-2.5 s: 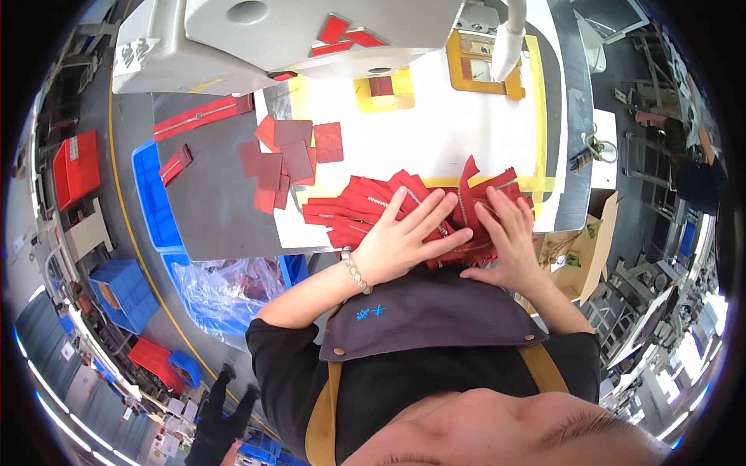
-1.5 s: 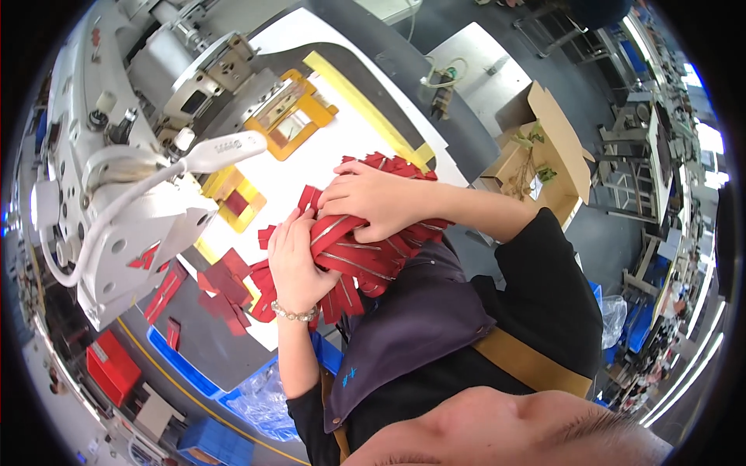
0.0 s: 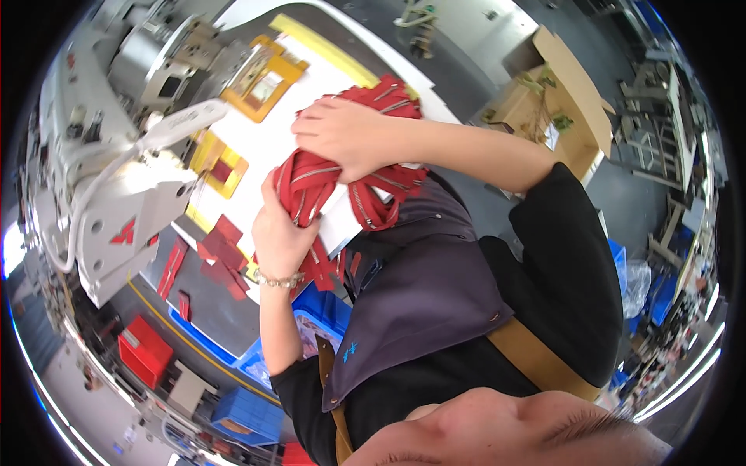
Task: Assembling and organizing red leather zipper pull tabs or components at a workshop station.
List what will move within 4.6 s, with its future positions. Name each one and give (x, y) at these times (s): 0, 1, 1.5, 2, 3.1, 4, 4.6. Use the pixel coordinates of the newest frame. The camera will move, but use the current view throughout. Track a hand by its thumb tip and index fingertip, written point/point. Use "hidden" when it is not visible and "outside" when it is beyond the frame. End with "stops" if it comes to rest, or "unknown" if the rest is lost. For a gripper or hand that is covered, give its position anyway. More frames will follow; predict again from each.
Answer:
large bundle of red zippers: (332, 175) (299, 96) (480, 124) (544, 107) (495, 89) stops
small bundle of red zippers: hidden (452, 211) (440, 183) (435, 170) (410, 165) (392, 185) (371, 194)
left hand: (316, 215)/(276, 166) (311, 180)/(288, 97) (481, 177)/(471, 122) (434, 198)/(416, 141) (396, 191)/(375, 147) (367, 198)/(358, 190) (347, 230)/(321, 212)
right hand: (342, 170)/(306, 145) (387, 184)/(288, 142) (520, 127)/(474, 62) (546, 74)/(532, 76) (392, 115)/(395, 96) (398, 209)/(383, 171) (380, 187)/(370, 180)

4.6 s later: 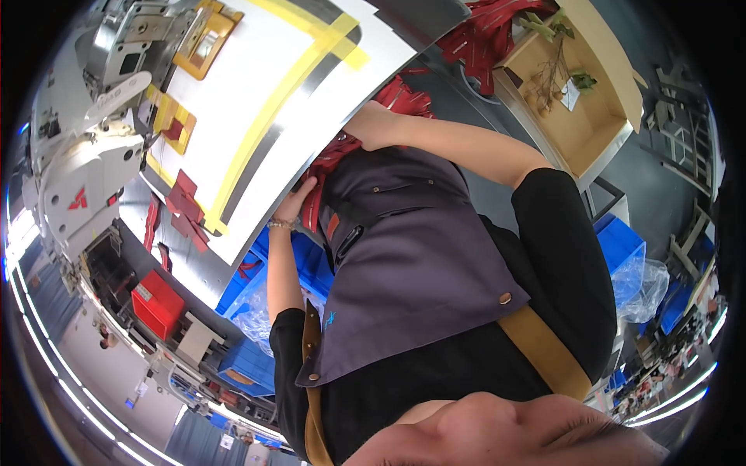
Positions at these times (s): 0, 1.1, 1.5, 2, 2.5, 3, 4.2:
small bundle of red zippers: (350, 142) (419, 117) (419, 120) (440, 173) (444, 170) outside hidden
left hand: (321, 180)/(299, 161) (326, 190)/(320, 187) (383, 198)/(384, 189) (443, 165)/(402, 105) (430, 190)/(448, 159) (344, 185)/(348, 171) (276, 204)/(280, 184)
right hand: (361, 135)/(351, 127) (404, 110)/(389, 105) (398, 113)/(388, 124) (418, 179)/(415, 186) (494, 158)/(488, 152) (511, 1)/outside (426, 140)/(434, 149)

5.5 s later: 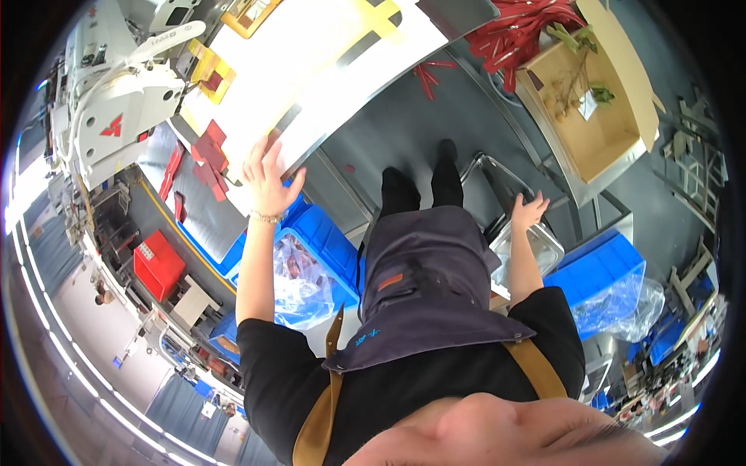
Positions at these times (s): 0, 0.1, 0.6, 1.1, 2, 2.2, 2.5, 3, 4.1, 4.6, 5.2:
red zipper strips: (427, 82) (427, 82) (427, 82) (427, 82) (440, 86) (426, 85) (443, 85) (431, 98) (435, 68) (455, 81) (452, 88)
long red zipper: (438, 64) (438, 64) (438, 64) (438, 64) (438, 64) (438, 64) (438, 64) (438, 64) (411, 70) (417, 72) (430, 72)
left hand: (301, 169)/(282, 146) (314, 179)/(302, 164) (330, 207)/(328, 185) (349, 157)/(337, 147) (356, 157)/(344, 150) (358, 166)/(347, 160) (361, 187)/(350, 182) (365, 180)/(354, 176) (369, 162)/(359, 161) (359, 162)/(348, 166) (365, 157)/(355, 158)
right hand: (518, 194)/(540, 191) (505, 174)/(523, 164) (459, 131)/(470, 125) (432, 100)/(437, 95) (422, 69)/(422, 68) (424, 69)/(425, 68) (443, 64)/(442, 63) (431, 84)/(440, 78) (441, 45)/(443, 54) (452, 57)/(459, 59) (451, 68)/(457, 73)

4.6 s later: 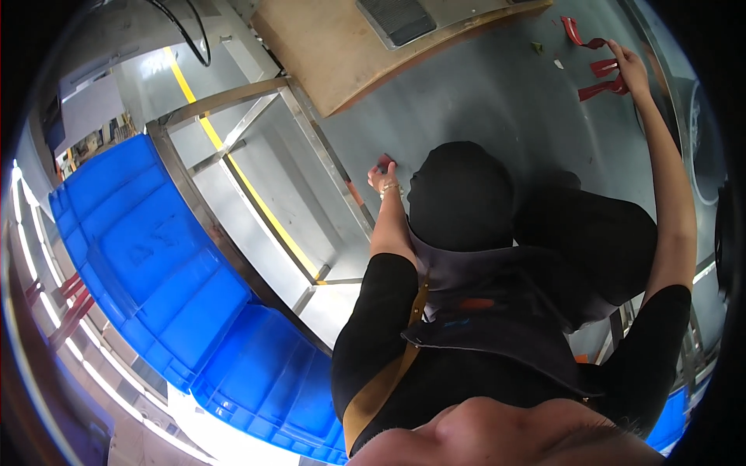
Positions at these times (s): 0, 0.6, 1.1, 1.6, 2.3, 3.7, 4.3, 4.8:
red zipper strips: (604, 84) (602, 95) (584, 72) (649, 173) hidden hidden hidden hidden
long red zipper: (579, 36) (607, 50) (616, 43) (690, 152) hidden hidden hidden hidden
dark red leather patch: (386, 162) (399, 157) (524, 34) hidden hidden hidden hidden hidden
metal stool: (587, 347) (587, 347) (587, 347) (587, 347) (587, 347) (587, 347) (602, 325) hidden
left hand: (396, 165)/(377, 167) (408, 157)/(390, 155) (504, 31)/(506, 26) unknown
right hand: (609, 40)/(611, 49) (605, 58)/(609, 71) (582, 31)/(579, 42) (632, 114)/(629, 128) unknown

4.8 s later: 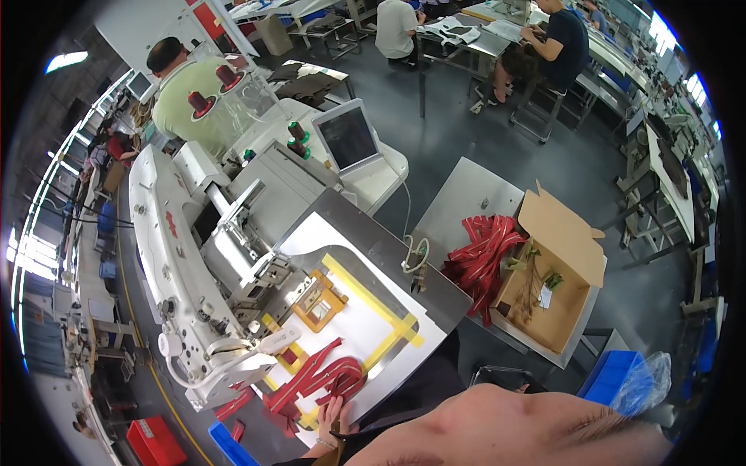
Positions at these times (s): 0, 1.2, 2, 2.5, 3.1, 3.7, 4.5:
left hand: (356, 427)/(352, 404) (342, 429)/(344, 418) (358, 429)/(355, 416) (362, 407)/(341, 389) (365, 406)/(333, 384) (365, 407)/(338, 389) (300, 397)/(292, 391)

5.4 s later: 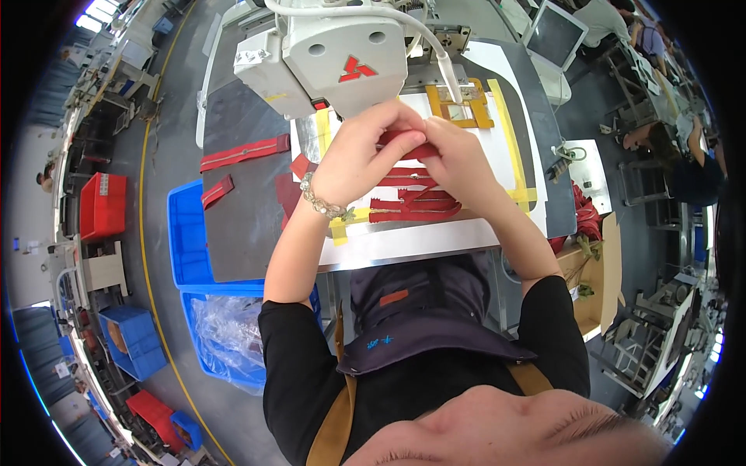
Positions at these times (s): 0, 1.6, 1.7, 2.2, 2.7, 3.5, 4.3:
long red zipper: (402, 146) (460, 131) (459, 129) (450, 130) (451, 125) (495, 113) (514, 109)
left hand: (413, 141)/(413, 125) (434, 195)/(421, 139) (435, 197)/(422, 139) (437, 197)/(421, 140) (435, 198)/(419, 144) (424, 219)/(424, 178) unknown
right hand: (415, 150)/(410, 121) (489, 111)/(492, 97) (493, 108)/(500, 90) (509, 117)/(508, 89) (446, 121)/(430, 104) (442, 144)/(425, 127) (447, 153)/(426, 135)

